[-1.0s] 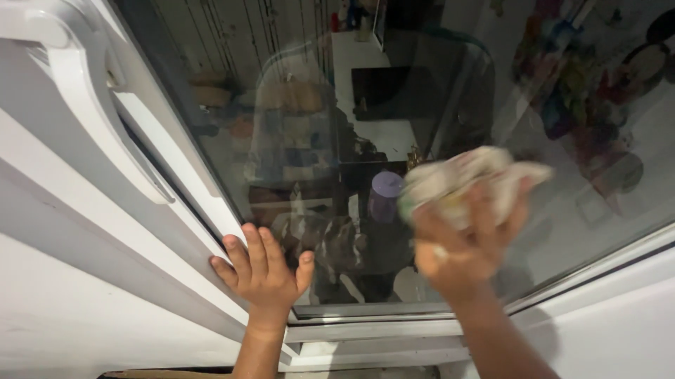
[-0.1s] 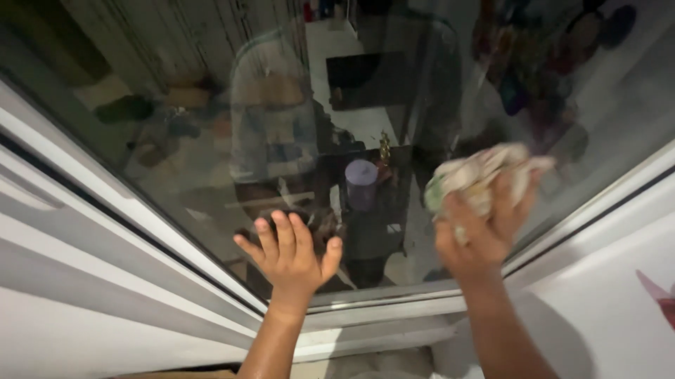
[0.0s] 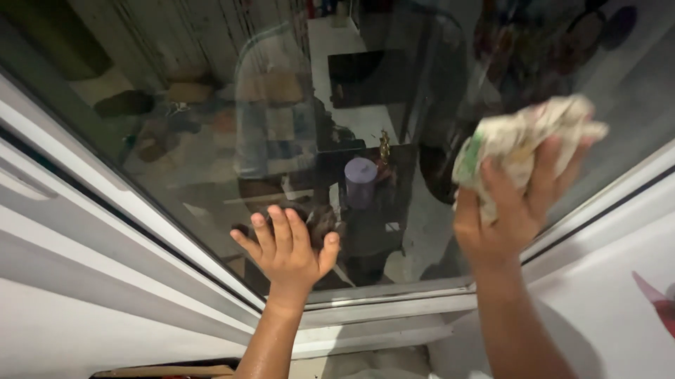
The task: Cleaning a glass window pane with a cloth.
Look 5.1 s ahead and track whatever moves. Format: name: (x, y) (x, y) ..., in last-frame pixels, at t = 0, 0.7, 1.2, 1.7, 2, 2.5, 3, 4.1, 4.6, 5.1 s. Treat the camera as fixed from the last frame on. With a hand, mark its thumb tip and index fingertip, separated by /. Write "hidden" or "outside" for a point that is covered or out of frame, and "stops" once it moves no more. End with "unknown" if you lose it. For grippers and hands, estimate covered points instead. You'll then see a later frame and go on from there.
crumpled patterned cream cloth: (522, 147) (576, 108) (564, 159) (548, 183) (561, 120) (619, 128) (619, 150) (513, 157) (456, 164) (358, 177)
left hand: (331, 231)/(289, 208) (336, 233)/(293, 212) (339, 232)/(296, 212) (339, 234)/(300, 213) (341, 234)/(303, 212) (344, 232)/(308, 211) (346, 230)/(306, 209) (344, 233)/(306, 209) (343, 234)/(309, 210) (338, 237)/(316, 207)
right hand: (473, 172)/(473, 162) (510, 153)/(514, 140) (510, 187)/(532, 166) (499, 201)/(520, 182) (503, 163)/(514, 144) (588, 150)/(635, 116) (603, 154)/(625, 131) (496, 175)/(494, 160) (420, 188)/(413, 177) (337, 195)/(318, 201)

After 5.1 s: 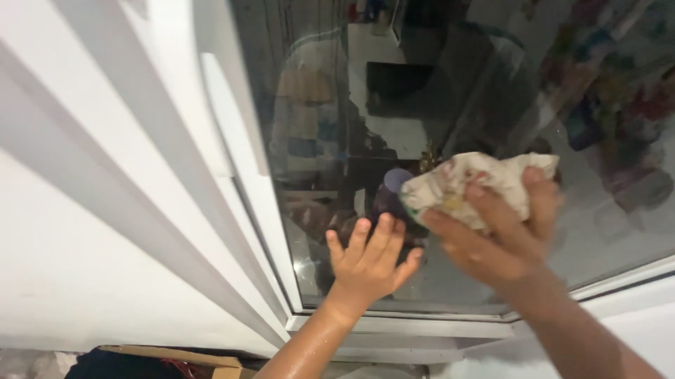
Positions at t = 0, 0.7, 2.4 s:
crumpled patterned cream cloth: (475, 189) (362, 18) (403, 21)
left hand: (417, 248)/(399, 215) (402, 258)/(386, 226) (360, 250)/(355, 218)
right hand: (440, 205)/(429, 210) (345, 71)/(309, 77) (387, 75)/(360, 80)

